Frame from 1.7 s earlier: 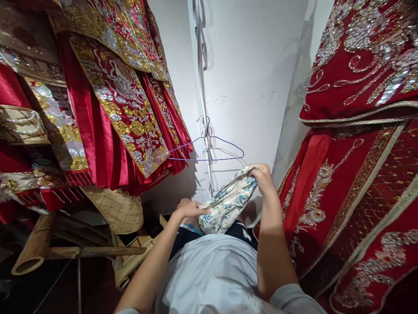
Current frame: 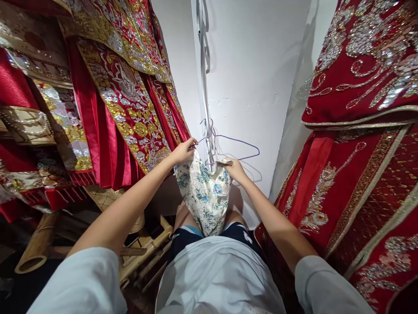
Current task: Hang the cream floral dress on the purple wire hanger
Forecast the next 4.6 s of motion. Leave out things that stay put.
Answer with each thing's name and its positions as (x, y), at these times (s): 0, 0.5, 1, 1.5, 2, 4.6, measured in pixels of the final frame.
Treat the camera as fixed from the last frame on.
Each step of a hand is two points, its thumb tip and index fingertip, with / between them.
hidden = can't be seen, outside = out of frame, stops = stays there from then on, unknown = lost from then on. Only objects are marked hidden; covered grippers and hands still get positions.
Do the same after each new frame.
cream floral dress: (205, 192) (213, 186) (214, 184) (215, 183) (215, 177) (212, 186)
purple wire hanger: (219, 147) (216, 144) (211, 142) (211, 141) (211, 133) (205, 146)
left hand: (193, 152)/(197, 146) (192, 150)/(196, 147) (181, 152)/(179, 155) (183, 162)/(179, 158) (189, 143)/(188, 141) unknown
right hand: (222, 163)/(222, 167) (240, 150)/(245, 152) unknown

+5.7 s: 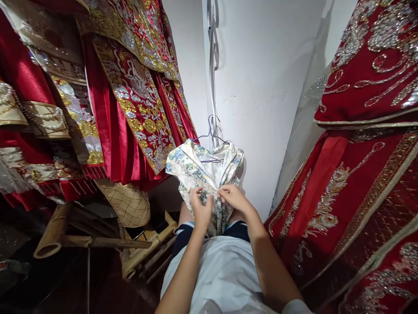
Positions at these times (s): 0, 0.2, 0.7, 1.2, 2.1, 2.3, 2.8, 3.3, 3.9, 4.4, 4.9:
cream floral dress: (208, 181) (211, 180) (209, 176) (214, 181) (224, 176) (226, 183) (220, 207) (227, 205) (215, 192) (214, 191) (216, 188)
purple wire hanger: (211, 145) (211, 145) (211, 145) (211, 145) (211, 145) (211, 145) (211, 145) (211, 145) (211, 145) (222, 145) (218, 144)
left hand: (206, 194)/(199, 189) (220, 194)/(221, 192) (218, 200)/(217, 203) (205, 158)/(207, 151) unknown
right hand: (219, 192)/(219, 200) (219, 192)/(221, 199) (221, 153)/(222, 156) (214, 150)/(213, 155) (227, 184)/(229, 191) (227, 192)/(230, 198) (222, 182)/(222, 183) (232, 187)/(230, 184) (232, 160)/(231, 162) (231, 161)/(233, 164) (240, 154)/(249, 138)

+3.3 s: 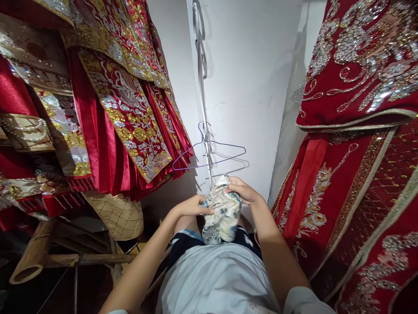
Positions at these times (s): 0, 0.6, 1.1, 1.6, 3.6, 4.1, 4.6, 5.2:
cream floral dress: (221, 209) (209, 196) (208, 195) (210, 192) hidden (204, 180) (209, 184) (201, 182)
purple wire hanger: (208, 153) (208, 153) (211, 152) (209, 149) hidden (209, 140) (203, 148) (204, 148)
left hand: (213, 211)/(208, 210) (183, 187)/(181, 183) (180, 164)/(184, 164) (188, 151)/(189, 154) unknown
right hand: (225, 191)/(223, 188) (224, 164)/(223, 165) (224, 165)/(226, 168) (232, 157)/(240, 141) (212, 180)/(211, 147) (228, 164)/(232, 147) (217, 175)/(218, 155) (214, 189)/(219, 199)

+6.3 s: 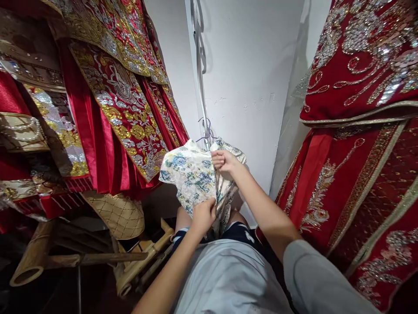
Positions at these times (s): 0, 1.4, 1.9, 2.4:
cream floral dress: (201, 181) (215, 177) (220, 206) (224, 200)
right hand: (211, 156)/(218, 155) (220, 177)/(227, 184) (229, 177)/(224, 182) (231, 162)/(230, 163)

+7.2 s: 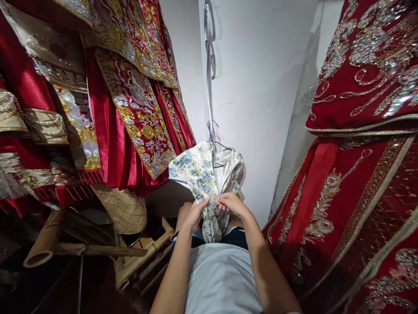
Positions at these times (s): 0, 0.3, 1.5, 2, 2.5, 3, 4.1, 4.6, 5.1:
cream floral dress: (208, 181) (208, 182) (210, 183) (212, 190) (218, 180) (224, 201) (231, 198) (206, 197) (212, 194)
purple wire hanger: (214, 150) (214, 150) (214, 150) (214, 150) (214, 150) (214, 150) (214, 150) (214, 150) (231, 151)
left hand: (211, 198)/(210, 197) (197, 196)/(195, 198) (213, 206)/(213, 206) (206, 150)/(207, 151) (182, 178)/(182, 185) (217, 178)/(217, 179) (221, 198)/(218, 199) (181, 190)/(181, 191) (191, 161)/(192, 162)
right hand: (217, 200)/(218, 205) (219, 202)/(218, 208) (213, 150)/(211, 153) (213, 160)/(213, 163) (221, 181)/(222, 186) (234, 179)/(230, 186) (226, 173)/(227, 171) (220, 164)/(217, 164) (232, 170)/(234, 172)

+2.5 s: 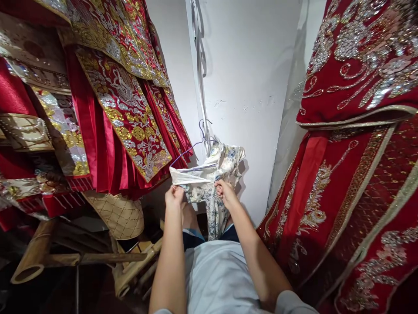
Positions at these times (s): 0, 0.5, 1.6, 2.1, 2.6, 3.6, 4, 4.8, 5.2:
cream floral dress: (214, 179) (221, 200) (228, 196) (203, 197) (209, 193) (213, 188) (214, 187) (213, 184) (210, 179)
purple wire hanger: (199, 152) (199, 152) (199, 152) (199, 152) (226, 150) (212, 142) (209, 144) (208, 140) (199, 136)
left hand: (178, 180)/(178, 187) (212, 177)/(213, 178) (217, 197)/(214, 198) (177, 191)/(178, 192) (186, 161)/(187, 162) (180, 149)/(179, 152) (180, 149)/(177, 155) (183, 148)/(177, 152) (182, 145)/(182, 148)
right hand: (217, 180)/(218, 185) (230, 177)/(226, 184) (221, 172)/(222, 170) (215, 163)/(212, 163) (227, 169)/(229, 170) (243, 156)/(242, 158) (246, 154)/(245, 157) (231, 159)/(228, 159) (241, 127)/(233, 139)

